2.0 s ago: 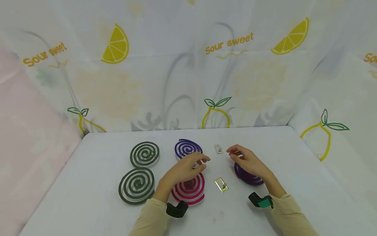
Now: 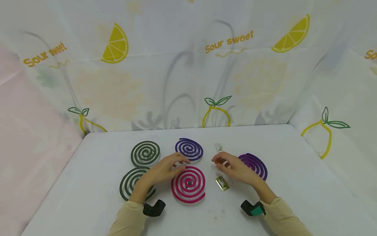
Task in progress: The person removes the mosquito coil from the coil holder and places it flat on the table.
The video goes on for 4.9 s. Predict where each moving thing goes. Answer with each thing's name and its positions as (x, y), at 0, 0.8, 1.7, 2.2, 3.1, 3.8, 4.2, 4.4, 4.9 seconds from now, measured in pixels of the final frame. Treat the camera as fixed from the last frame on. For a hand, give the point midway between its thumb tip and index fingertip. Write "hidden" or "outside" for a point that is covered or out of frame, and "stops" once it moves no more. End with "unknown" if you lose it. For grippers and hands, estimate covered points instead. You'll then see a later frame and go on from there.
left hand: (183, 167) (178, 173) (176, 176) (175, 178) (176, 177) (176, 175) stops
right hand: (212, 164) (205, 170) (199, 176) (198, 177) (199, 176) stops

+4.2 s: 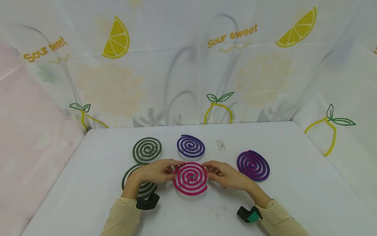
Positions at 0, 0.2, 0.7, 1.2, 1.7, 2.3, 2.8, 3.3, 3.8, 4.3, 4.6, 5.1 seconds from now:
pink mosquito coil: (191, 178) (191, 178) (191, 177) (191, 175) (193, 172) (197, 170) (200, 169) (203, 166) (207, 165) (210, 163) (212, 163) (215, 161)
left hand: (178, 172) (177, 171) (177, 170) (178, 169) (180, 166) (184, 164) (187, 162) (189, 160) (191, 161) (194, 158) (196, 157) (200, 155)
right hand: (200, 171) (200, 171) (200, 171) (201, 170) (203, 167) (206, 164) (208, 163) (211, 160) (214, 158) (217, 156) (218, 155) (222, 153)

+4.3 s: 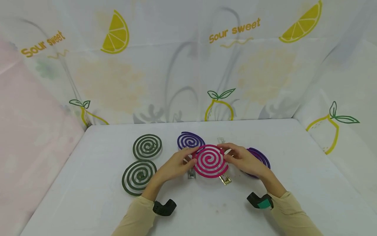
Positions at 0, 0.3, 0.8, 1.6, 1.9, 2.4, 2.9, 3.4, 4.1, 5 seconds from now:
pink mosquito coil: (210, 161) (212, 160) (215, 159) (222, 157) (225, 157) (230, 158) (235, 157) (240, 157) (245, 157) (250, 158)
left hand: (195, 155) (196, 154) (200, 153) (206, 152) (208, 152) (214, 152) (218, 151) (222, 152) (228, 154) (233, 155)
right hand: (217, 153) (218, 152) (222, 150) (228, 149) (230, 148) (235, 149) (240, 148) (244, 147) (249, 148) (254, 149)

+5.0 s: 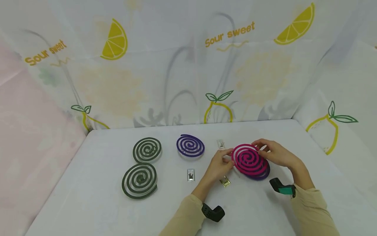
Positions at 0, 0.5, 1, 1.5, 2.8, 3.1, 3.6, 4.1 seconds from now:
left hand: (231, 157) (234, 158) (236, 160) (237, 161) (236, 162) (236, 161) (231, 155) (227, 147)
right hand: (253, 150) (254, 151) (255, 153) (255, 154) (255, 156) (254, 154) (248, 147) (239, 146)

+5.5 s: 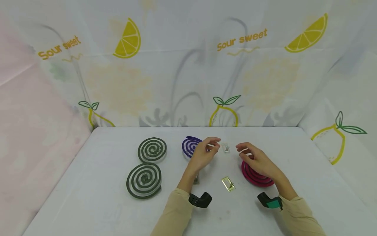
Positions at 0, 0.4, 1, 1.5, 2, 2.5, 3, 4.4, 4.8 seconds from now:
left hand: (217, 144) (207, 140) (199, 138) (189, 137) (182, 138) (182, 139) (181, 142) stops
right hand: (235, 152) (231, 152) (227, 153) (221, 151) (214, 150) (209, 149) (207, 149) (206, 146) (207, 145)

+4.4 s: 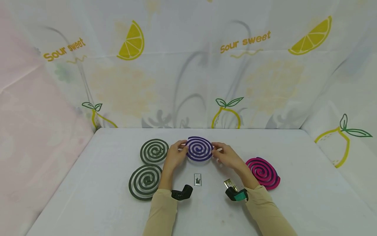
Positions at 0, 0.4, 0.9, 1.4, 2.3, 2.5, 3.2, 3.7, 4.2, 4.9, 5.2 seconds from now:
purple mosquito coil: (199, 149) (199, 148) (201, 146) (203, 145) (213, 145) (214, 145) (221, 147) (225, 148) (228, 150) (231, 151) (233, 152)
left hand: (184, 144) (184, 144) (186, 142) (187, 142) (195, 141) (196, 141) (204, 142) (207, 143) (210, 144) (213, 146) (214, 146)
right hand: (209, 148) (209, 146) (211, 144) (214, 143) (221, 140) (222, 140) (229, 141) (232, 141) (234, 142) (237, 142) (238, 142)

